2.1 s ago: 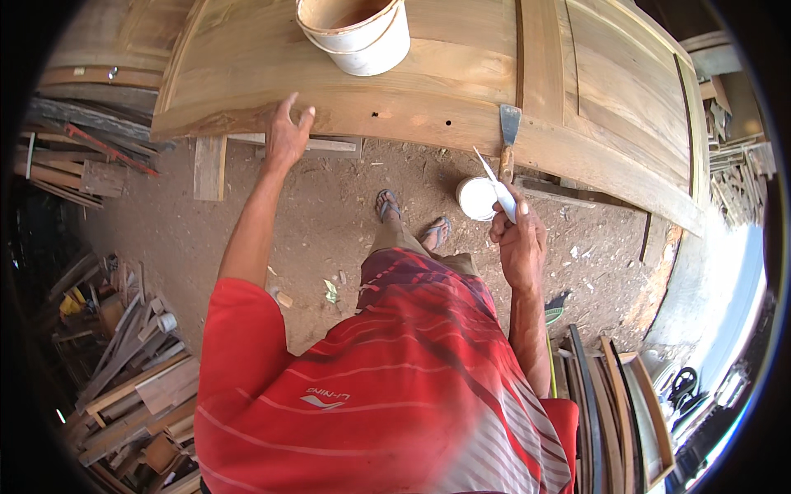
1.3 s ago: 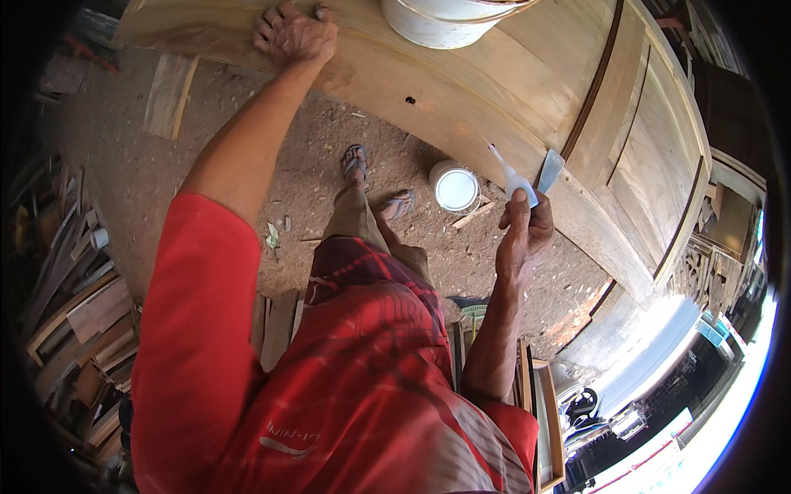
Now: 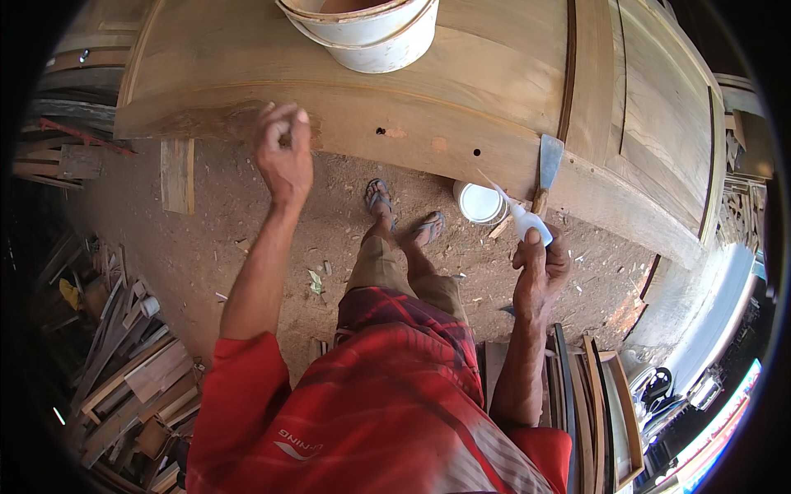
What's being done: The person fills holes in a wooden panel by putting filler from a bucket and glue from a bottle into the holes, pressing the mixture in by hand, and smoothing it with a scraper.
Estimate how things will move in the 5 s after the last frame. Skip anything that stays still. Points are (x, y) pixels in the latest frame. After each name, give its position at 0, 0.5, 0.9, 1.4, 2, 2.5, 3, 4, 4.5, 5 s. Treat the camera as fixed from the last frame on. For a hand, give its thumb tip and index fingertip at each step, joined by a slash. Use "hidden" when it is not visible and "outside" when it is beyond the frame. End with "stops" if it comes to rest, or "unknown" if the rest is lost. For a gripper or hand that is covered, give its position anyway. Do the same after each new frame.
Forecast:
small white glue bottle with long nozzle: (529, 224) (521, 216) (507, 186) (504, 176) (501, 177) (500, 175) (498, 171) stops
left hand: (307, 117)/(297, 109) (352, 118)/(322, 84) (300, 68)/(273, 62) (300, 69)/(271, 62) unknown
right hand: (537, 229)/(528, 224) (523, 219)/(518, 211) (509, 187)/(505, 185) (499, 176)/(505, 176) (494, 176)/(502, 177) (492, 175)/(501, 176) (491, 171)/(500, 169) stops

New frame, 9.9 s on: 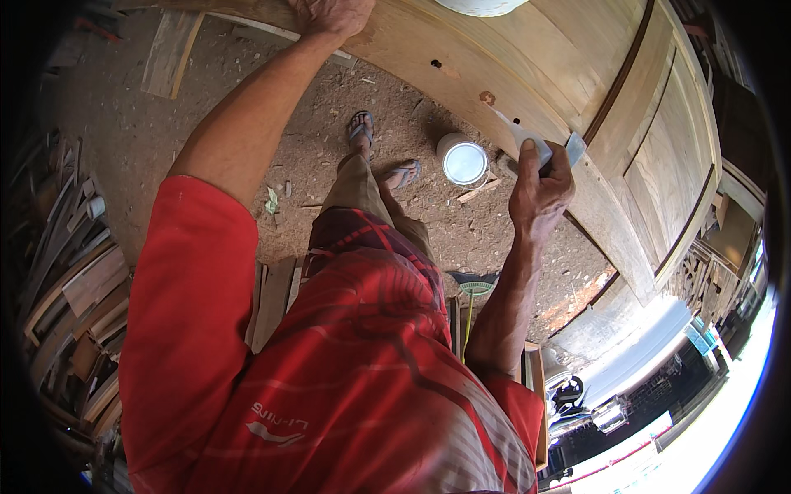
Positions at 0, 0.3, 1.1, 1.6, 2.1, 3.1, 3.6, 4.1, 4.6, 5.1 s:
small white glue bottle with long nozzle: (531, 144) (532, 145) (533, 140) (534, 140) (535, 140) (537, 143) (537, 140) (533, 134) (523, 117) (520, 115)
right hand: (528, 143)/(531, 142) (530, 143)/(533, 143) (531, 136)/(534, 140) (531, 137)/(533, 139) (533, 137)/(535, 140) (534, 140)/(536, 143) (534, 135)/(536, 140) (529, 129)/(531, 134) (519, 114)/(520, 121) (517, 112)/(517, 119)

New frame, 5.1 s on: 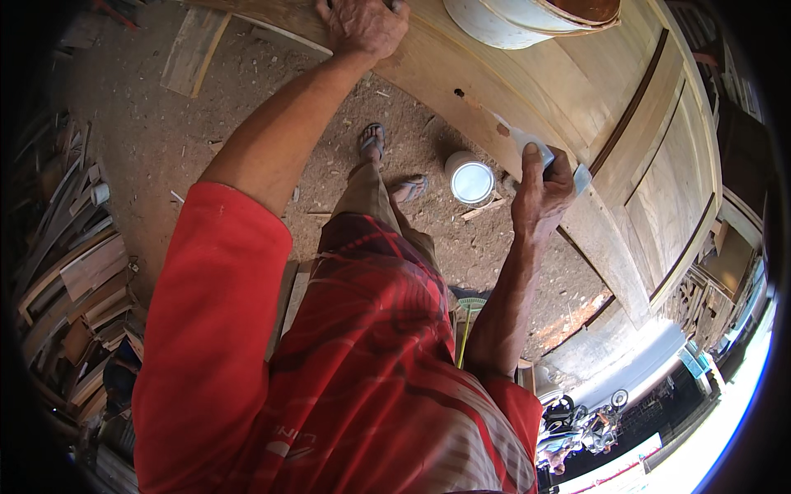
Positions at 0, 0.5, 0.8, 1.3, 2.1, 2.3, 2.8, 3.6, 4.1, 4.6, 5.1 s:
small white glue bottle with long nozzle: (533, 147) (523, 140) (521, 137) (525, 139) (522, 136) (520, 136) (523, 138) (527, 140) stops
right hand: (531, 145)/(530, 150) (521, 137)/(522, 145) (519, 135)/(520, 141) (522, 133)/(524, 139) (517, 134)/(520, 141) (516, 132)/(519, 139) (518, 134)/(522, 142) (524, 137)/(527, 145) stops

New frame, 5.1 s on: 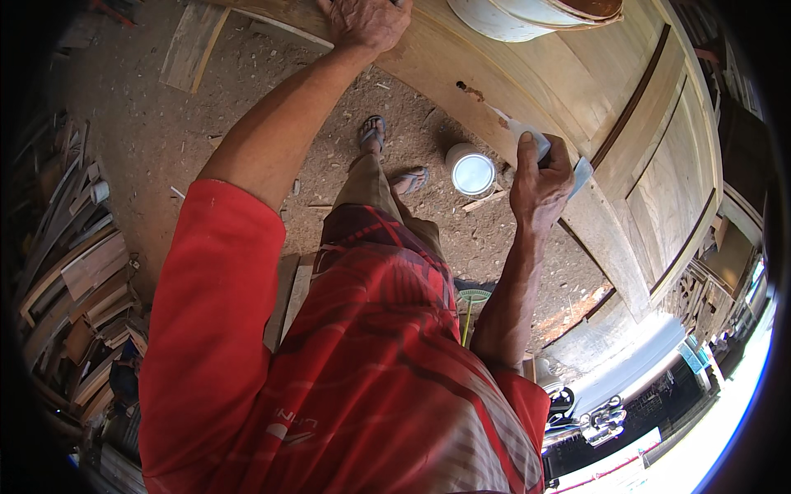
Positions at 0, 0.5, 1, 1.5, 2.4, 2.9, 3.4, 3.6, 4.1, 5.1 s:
small white glue bottle with long nozzle: (529, 137) (527, 137) (524, 133) (519, 130) (524, 131) (525, 133) (525, 134) (520, 131) (518, 129) (517, 198)
left hand: outside outside outside outside outside outside outside outside outside (401, 16)/outside
right hand: (527, 135)/(529, 142) (524, 134)/(526, 141) (521, 131)/(523, 137) (516, 127)/(518, 134) (521, 128)/(522, 135) (522, 131)/(524, 136) (522, 130)/(525, 137) (517, 127)/(520, 134) (515, 126)/(518, 135) (518, 210)/(519, 196)

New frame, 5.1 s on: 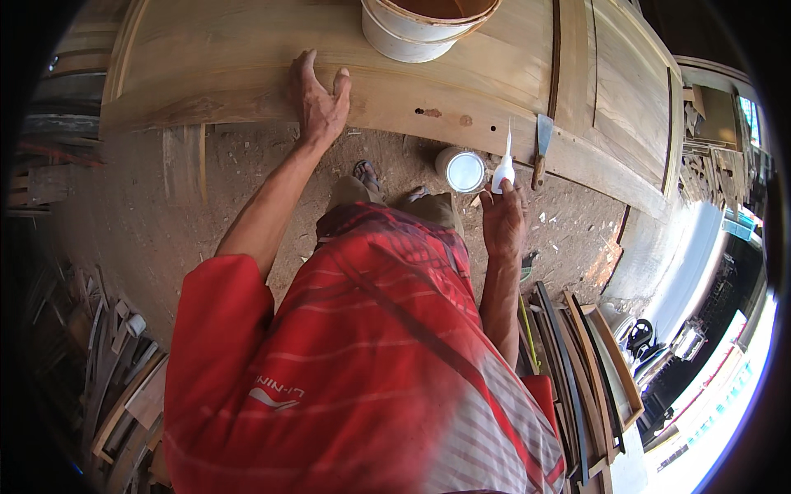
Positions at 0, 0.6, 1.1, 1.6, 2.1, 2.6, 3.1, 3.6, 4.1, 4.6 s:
small white glue bottle with long nozzle: (503, 175) (379, 146) (304, 24) (310, 21) stops
left hand: (350, 75)/(318, 53) (378, 159)/(380, 144) (314, 29)/(307, 26) (326, 28)/(312, 20) (324, 40)/(289, 20) (391, 136)/(378, 101) (409, 144)/(412, 112) stops
right hand: (509, 184)/(505, 173) (399, 161)/(397, 150) (415, 3)/(417, 8) (426, 17)/(425, 26) outside (457, 70)/(458, 68) (428, 117)/(432, 119) (425, 124)/(429, 120) (425, 123)/(430, 117) (429, 124)/(434, 114)

